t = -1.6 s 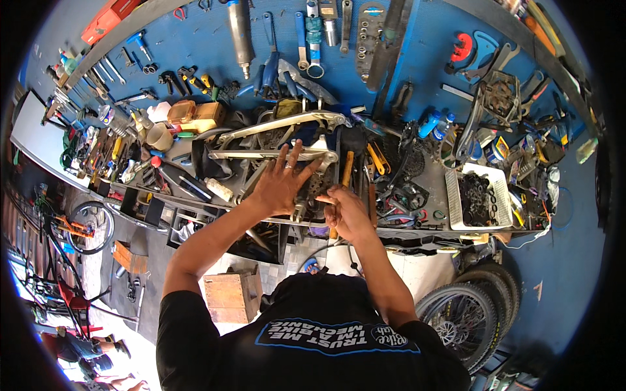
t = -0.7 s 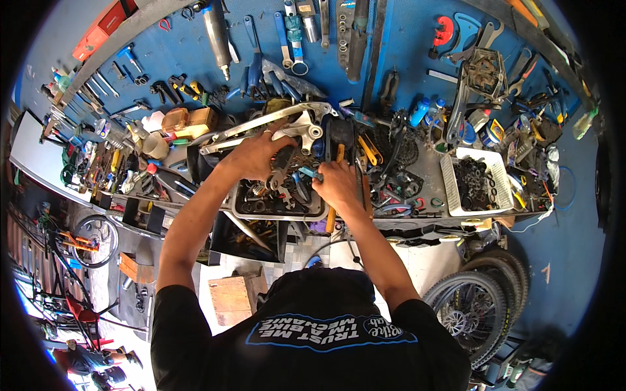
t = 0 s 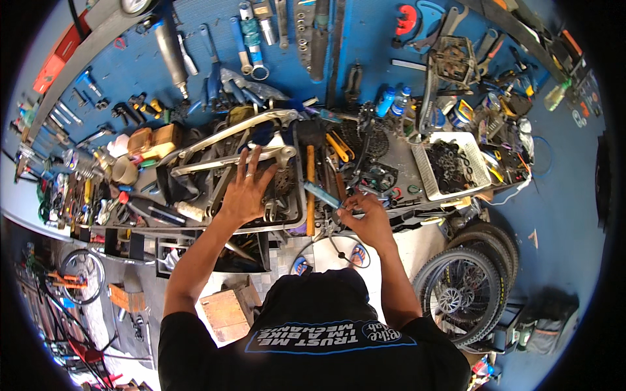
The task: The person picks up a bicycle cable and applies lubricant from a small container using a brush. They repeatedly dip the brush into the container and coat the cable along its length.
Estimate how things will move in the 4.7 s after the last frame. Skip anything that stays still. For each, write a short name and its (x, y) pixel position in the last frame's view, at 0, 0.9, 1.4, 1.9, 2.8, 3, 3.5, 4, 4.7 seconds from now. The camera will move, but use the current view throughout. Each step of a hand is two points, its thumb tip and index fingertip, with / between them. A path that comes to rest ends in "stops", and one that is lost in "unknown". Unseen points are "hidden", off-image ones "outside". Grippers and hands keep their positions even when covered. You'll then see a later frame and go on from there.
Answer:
translucent blue syringe barrel: (321, 194) (387, 237) (455, 243) (424, 223) (457, 221) (474, 226) (475, 227) (479, 224) (467, 220)
purple-grey rag: hidden hidden (511, 135) (511, 135) (511, 135) (511, 135) (508, 120) (514, 125) (515, 126)
left hand: (257, 196)/(276, 166) (383, 247)/(390, 222) (459, 251)/(457, 235) (432, 227)/(423, 215) (463, 223)/(458, 212) (479, 228)/(475, 218) (480, 227)/(474, 220) (483, 225)/(478, 217) (471, 219)/(464, 213)
right hand: (339, 213)/(347, 207) (392, 246)/(395, 235) (475, 233)/(472, 241) (445, 221)/(438, 207) (480, 191)/(478, 182) (511, 151)/(513, 142) (528, 118)/(526, 113) (534, 100)/(527, 103) (530, 128)/(532, 126)

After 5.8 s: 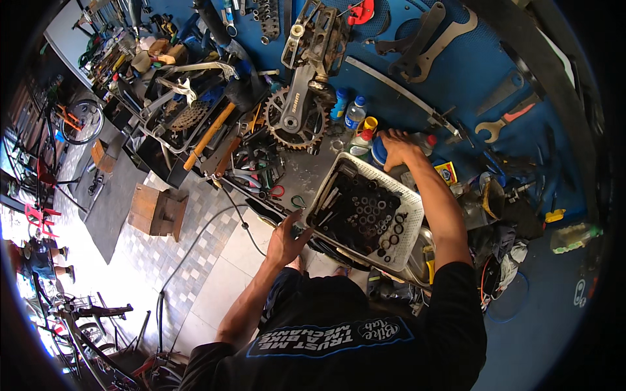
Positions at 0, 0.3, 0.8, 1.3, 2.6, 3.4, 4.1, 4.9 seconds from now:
translucent blue syringe barrel: (296, 231) (307, 240) (288, 217) (270, 194) hidden (359, 276) (294, 288) (313, 296)
light blue syringe plunger: hidden hidden hidden hidden hidden hidden (408, 265) (339, 261)
blue and white grease tub: (379, 153) (379, 146) (413, 210) (398, 251) (385, 251) (398, 254) stops
round blue lid: (382, 149) (383, 141) (418, 217) (398, 252) (370, 240) (412, 199) stops
left hand: (311, 232)/(300, 213) (325, 240)/(312, 210) (307, 223)/(292, 207) (285, 202)/(270, 184) (373, 268)/(357, 251) (371, 277)/(365, 268) (305, 284)/(303, 285) (355, 273)/(358, 260)
right hand: (390, 172)/(383, 134) (390, 165)/(388, 122) (420, 240)/(431, 188) (397, 276)/(409, 230) (375, 262)/(380, 235) (414, 214)/(422, 192) (421, 271)/(429, 261) (356, 265)/(348, 250)

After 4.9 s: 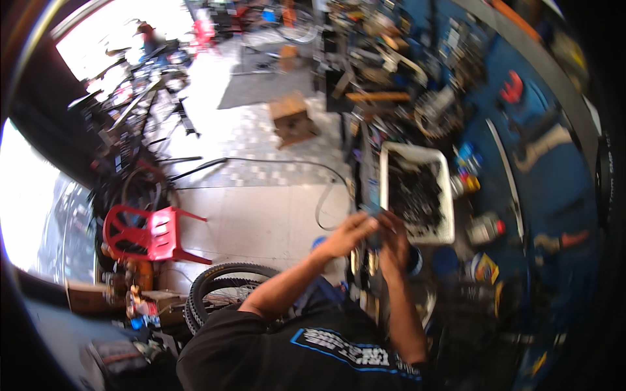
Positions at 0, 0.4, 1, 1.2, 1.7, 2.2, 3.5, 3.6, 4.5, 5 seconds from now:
translucent blue syringe barrel: (329, 218) (333, 223) (353, 227) (355, 229) (363, 239) (373, 243) (379, 246) (378, 246) (383, 249) (382, 244)
light blue syringe plunger: (373, 209) (329, 192) (352, 205) (355, 206) (362, 213) (375, 214) (372, 206) (371, 204) (382, 207) (379, 201)
left hand: (374, 222)/(383, 224) (342, 220)/(345, 219) (363, 237)/(361, 235) (365, 240)/(363, 238) (369, 251)/(369, 243) (375, 255)/(379, 237) (385, 254)/(387, 237) (384, 254)/(384, 238) (388, 262)/(385, 245) (387, 257)/(384, 238)
right hand: (377, 229)/(384, 215) (418, 253)/(432, 237) (380, 278)/(395, 254) (379, 277)/(393, 252) (379, 278)/(393, 256) (392, 287)/(406, 251) (374, 283)/(398, 247) (377, 282)/(399, 247) (385, 282)/(404, 247) (402, 295)/(413, 249)

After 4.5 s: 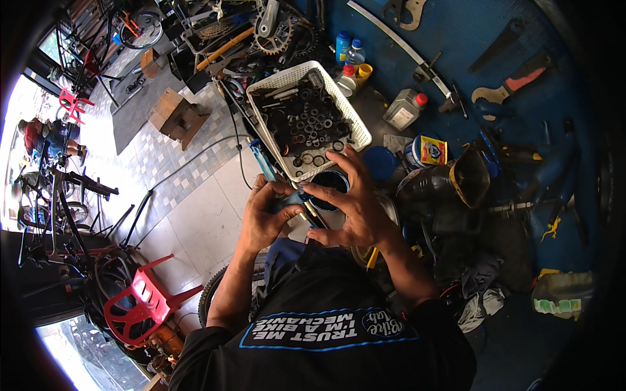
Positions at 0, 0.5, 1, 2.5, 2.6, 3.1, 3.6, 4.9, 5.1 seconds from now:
translucent blue syringe barrel: (291, 199) (286, 195) (284, 192) (287, 186) (287, 184) (293, 193) stops
light blue syringe plunger: (262, 159) (256, 155) (255, 156) (268, 158) (266, 157) (276, 162) (279, 167) (282, 159) (279, 158)
left hand: (304, 210)/(290, 194) (301, 204)/(285, 187) (292, 197)/(278, 185) (298, 195)/(287, 180) (300, 196)/(287, 180) (299, 202)/(295, 186) (298, 203)/(298, 186) (307, 204)/(302, 187) (305, 203)/(300, 186)
right hand: (311, 234)/(305, 189) (329, 245)/(317, 185) (304, 250)/(300, 192) (326, 214)/(329, 192) (327, 214)/(330, 192) (326, 231)/(327, 189) (317, 227)/(317, 190) (329, 218)/(313, 190) (318, 221)/(310, 191)

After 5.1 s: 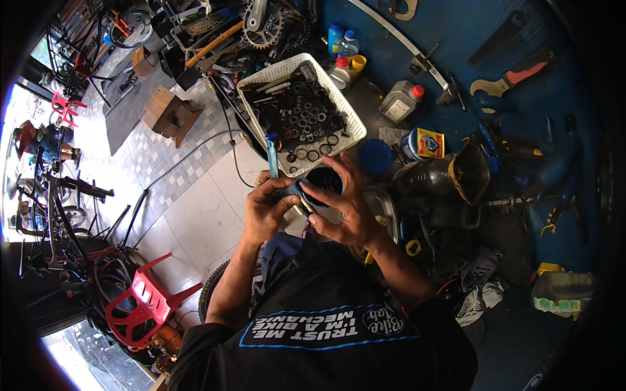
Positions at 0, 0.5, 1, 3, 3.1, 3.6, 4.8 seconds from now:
left hand: (300, 200)/(294, 184) (297, 197)/(289, 181) (294, 192)/(286, 175) (292, 191)/(281, 175) (292, 192)/(281, 176) (289, 193)/(283, 177) (293, 199)/(288, 182)
right hand: (314, 219)/(305, 189) (320, 226)/(313, 187) (339, 222)/(308, 189) (326, 212)/(334, 197) (326, 213)/(334, 198) (326, 216)/(328, 182) (316, 211)/(306, 192)

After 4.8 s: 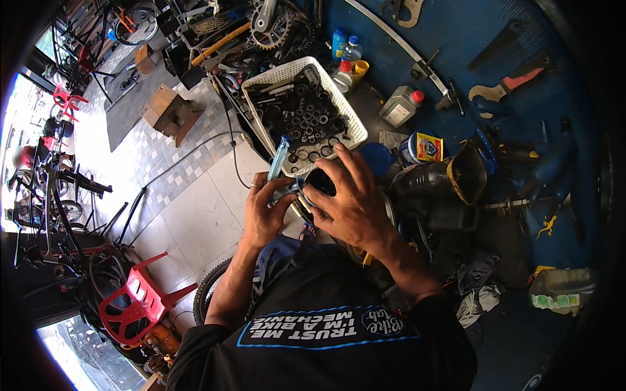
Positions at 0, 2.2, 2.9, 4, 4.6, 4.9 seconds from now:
light blue syringe plunger: (279, 158) (270, 150) (280, 153) (284, 157) (290, 156) (296, 157)
left hand: (295, 198)/(289, 180) (286, 188)/(281, 171) (298, 194)/(290, 177) (294, 196)/(291, 175) (290, 194)/(293, 184) (295, 196)/(298, 187)
right hand: (317, 210)/(308, 190) (330, 214)/(333, 204) (328, 223)/(320, 182) (310, 216)/(305, 187) (328, 218)/(314, 181) (318, 227)/(305, 183)

